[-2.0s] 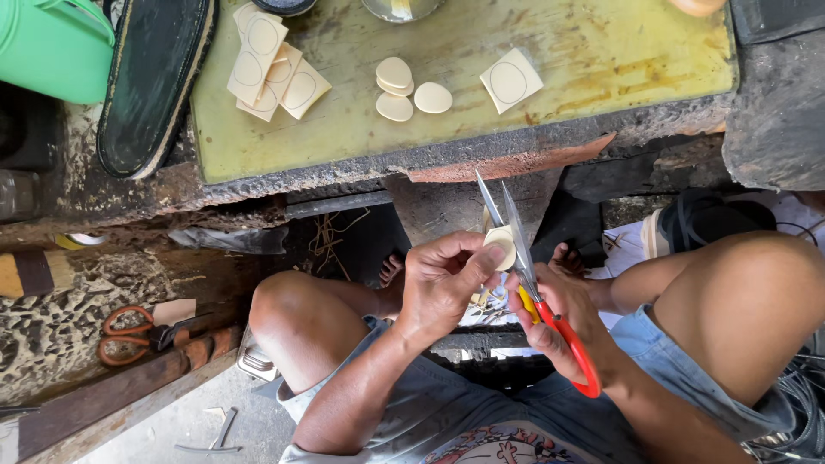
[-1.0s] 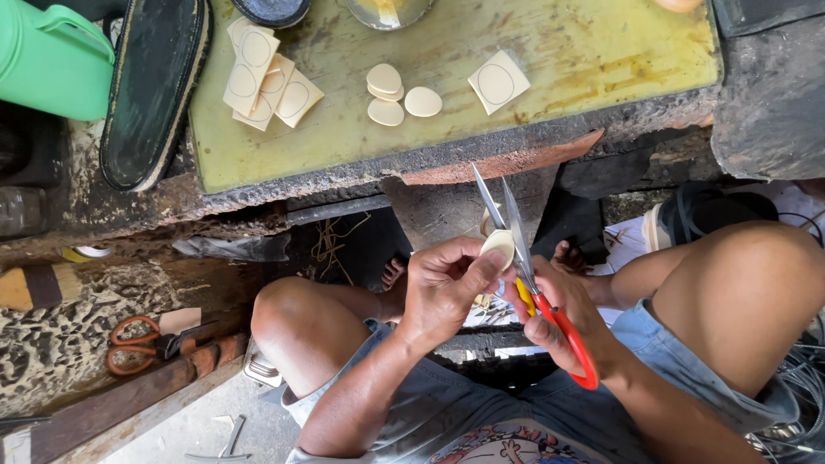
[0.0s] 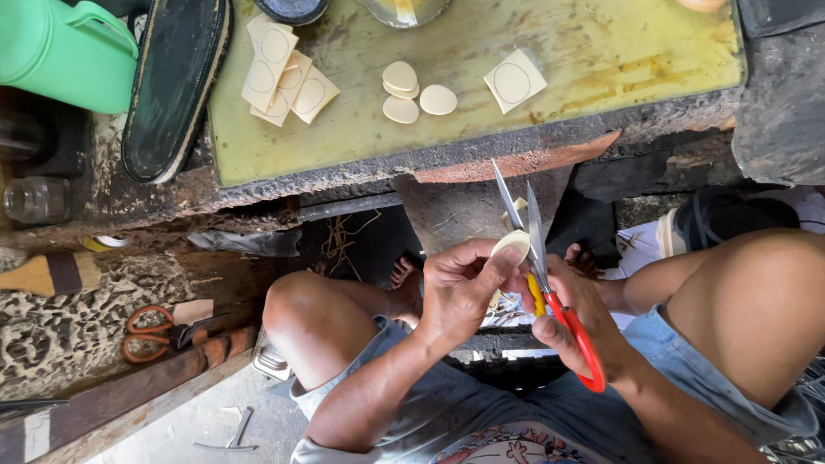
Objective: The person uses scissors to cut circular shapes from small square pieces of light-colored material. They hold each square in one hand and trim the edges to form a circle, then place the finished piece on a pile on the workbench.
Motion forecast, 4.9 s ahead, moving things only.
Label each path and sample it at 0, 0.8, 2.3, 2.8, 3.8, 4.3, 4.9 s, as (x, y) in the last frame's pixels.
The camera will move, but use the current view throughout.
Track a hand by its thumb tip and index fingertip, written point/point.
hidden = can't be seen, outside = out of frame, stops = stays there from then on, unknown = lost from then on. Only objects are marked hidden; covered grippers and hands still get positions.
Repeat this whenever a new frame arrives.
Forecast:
red and yellow handled scissors: (543, 281) (547, 283) (537, 292) (570, 274) (598, 262) (593, 268) (600, 238)
cream oval cutout: (511, 247) (513, 247) (495, 257) (425, 145) (420, 108) (418, 92) (418, 92)
cream piece marked with one circle: (514, 81) (514, 81) (514, 81) (514, 81) (524, 75) (535, 99) (514, 227)
left hand: (514, 251)/(521, 269) (515, 256)/(526, 269) (504, 258)/(495, 282) (430, 164)/(423, 137) (524, 98)/(532, 51) (511, 116)/(544, 96) (505, 238)/(483, 229)
right hand: (543, 321)/(520, 294) (542, 323)/(525, 293) (545, 340)/(517, 311) (586, 319)/(543, 282) (607, 304)/(565, 266) (597, 313)/(555, 270) (548, 278)/(565, 226)

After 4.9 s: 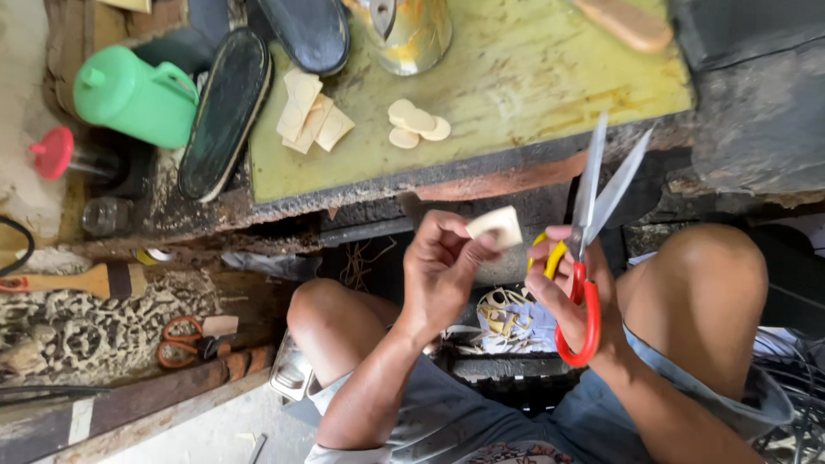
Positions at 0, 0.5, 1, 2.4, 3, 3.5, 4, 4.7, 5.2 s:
red and yellow handled scissors: (579, 245) (507, 269) (489, 281) (493, 288) (501, 280) (581, 275) (563, 271) (526, 284) (529, 283)
cream piece marked with one circle: (495, 229) (432, 236) (426, 242) (449, 250) (463, 245) (539, 230) (521, 231) (487, 239) (492, 241)
left hand: (490, 242)/(472, 235) (444, 240)/(450, 242) (452, 240)/(453, 247) (463, 252)/(463, 249) (462, 254)/(463, 236) (527, 238)/(533, 253) (511, 236)/(517, 250) (503, 247)/(508, 251) (507, 246)/(513, 246)
right hand: (534, 280)/(549, 236) (489, 299)/(491, 264) (474, 321)/(477, 273) (482, 322)/(480, 296) (492, 326)/(486, 273) (564, 318)/(563, 263) (555, 316)/(538, 278) (511, 319)/(509, 294) (520, 321)/(517, 295)

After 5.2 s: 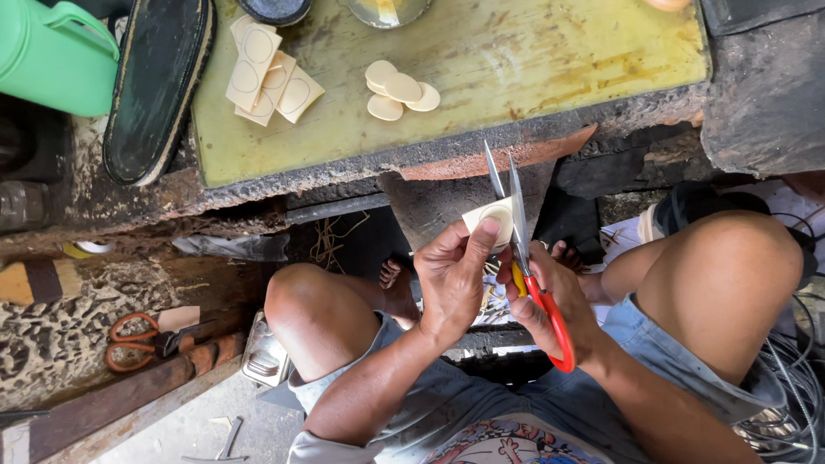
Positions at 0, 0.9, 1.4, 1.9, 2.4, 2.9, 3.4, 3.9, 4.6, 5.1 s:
left hand: (505, 225)/(510, 225) (504, 234)/(509, 235) (498, 234)/(493, 253) (492, 235)/(499, 255) (490, 236)/(486, 260) (482, 236)/(485, 240) (496, 238)/(501, 261) (487, 238)/(490, 226) (487, 236)/(488, 244) (482, 234)/(482, 234)
right hand: (516, 305)/(507, 274) (517, 301)/(508, 276) (516, 316)/(505, 280) (522, 309)/(503, 283) (528, 313)/(500, 282) (524, 308)/(500, 279) (525, 313)/(506, 282) (525, 311)/(503, 282) (508, 313)/(500, 275) (509, 323)/(502, 297)

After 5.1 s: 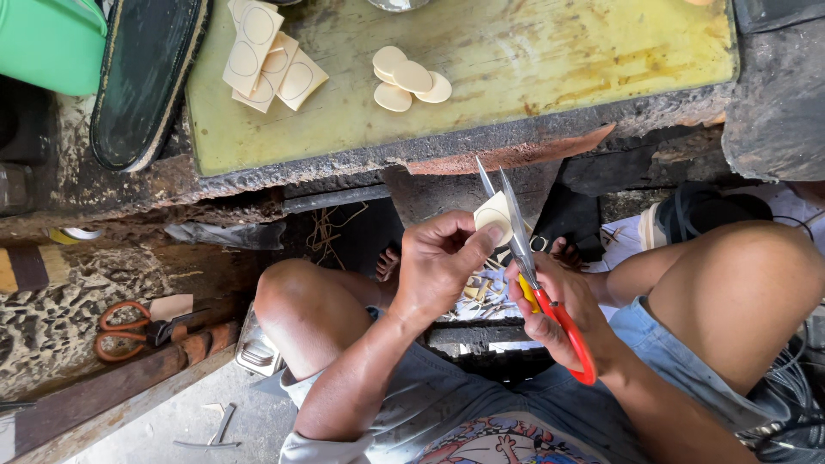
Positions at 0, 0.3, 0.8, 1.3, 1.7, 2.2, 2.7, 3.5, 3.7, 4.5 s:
cream piece marked with one circle: (495, 219) (496, 214) (502, 225) (497, 225) (502, 231) stops
left hand: (492, 232)/(491, 232) (497, 225)/(503, 231) (501, 234)/(503, 240) (499, 230)/(500, 240) (498, 233)/(502, 236) (503, 236)/(506, 242) (504, 232)/(506, 236) (505, 236)/(507, 241) (512, 237)/(516, 255) (508, 240)/(516, 239)
right hand: (518, 326)/(510, 297) (514, 314)/(507, 280) (521, 322)/(508, 278) (530, 311)/(505, 284) (527, 318)/(503, 274) (536, 319)/(508, 282) (531, 314)/(510, 277) (541, 315)/(510, 280) (537, 310)/(513, 280) (529, 305)/(509, 275)

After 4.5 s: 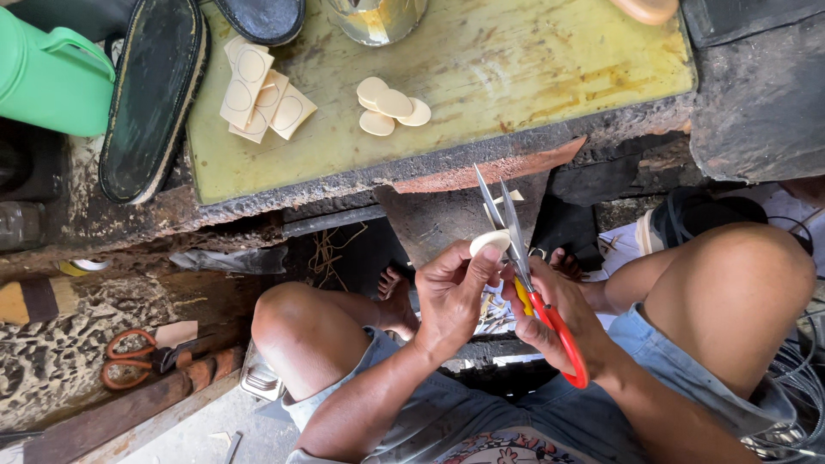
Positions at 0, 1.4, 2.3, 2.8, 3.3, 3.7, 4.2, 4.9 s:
red and yellow handled scissors: (527, 280) (518, 296) (563, 273) (541, 274) (527, 244) (584, 231) (555, 225) (564, 212)
cream piece marked with one circle: (490, 244) (471, 256) (388, 97) stops
cream strip marked with circles: (246, 88) (246, 88) (246, 88) (250, 79) (242, 95) (215, 86) (513, 124) (530, 117)
left hand: (494, 252)/(502, 251) (476, 260)/(456, 279) (301, 97)/(290, 94) (260, 81)/(223, 78) (269, 112)/(225, 106) (233, 119)/(212, 109) (494, 139)/(486, 120) (515, 130)/(509, 112)
right hand: (516, 314)/(499, 286) (512, 340)/(501, 305) (568, 310)/(535, 280) (546, 308)/(515, 281) (549, 268)/(500, 265) (597, 272)/(545, 235) (551, 263)/(534, 221) (558, 241)/(543, 230)

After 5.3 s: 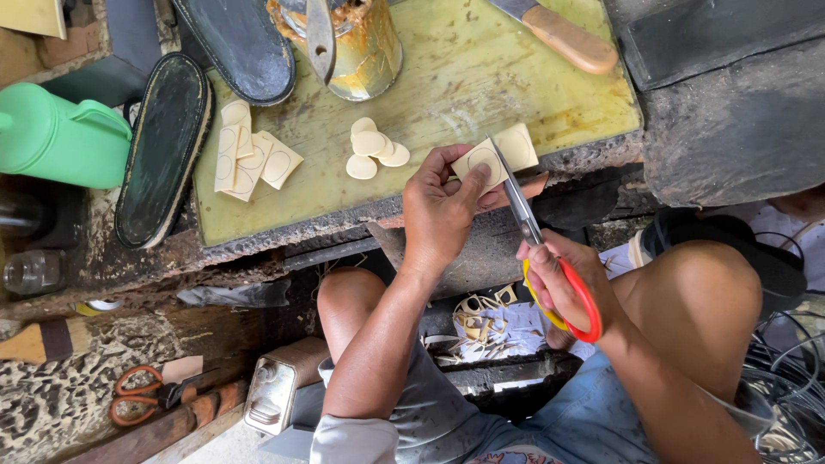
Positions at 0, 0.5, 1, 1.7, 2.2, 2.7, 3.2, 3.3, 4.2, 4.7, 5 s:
red and yellow handled scissors: (532, 233) (516, 280) (439, 289) (496, 308) (557, 319) (522, 359) (514, 353) (512, 356) (506, 360) stops
cream strip marked with circles: (490, 161) (433, 248) (418, 291) (460, 291) (442, 268) (460, 306) (473, 314) (468, 314) (477, 315) (467, 324) (473, 322)
left hand: (480, 170)/(474, 156) (443, 245)/(419, 226) (422, 289)/(425, 292) (466, 297)/(464, 301) (444, 284)/(437, 278) (463, 319)/(458, 302) (475, 329)/(477, 319) (470, 329)/(475, 323) (472, 324)/(476, 321) (475, 338)/(478, 337) (470, 331)/(472, 325)
right hand: (536, 250)/(520, 265) (540, 302)/(492, 293) (458, 334)/(452, 298) (515, 319)/(491, 292) (599, 406)/(539, 326) (517, 412)/(507, 339) (498, 403)/(500, 351) (497, 408)/(497, 350) (491, 411)/(490, 359) (494, 418)/(491, 366) (497, 417)/(493, 368)

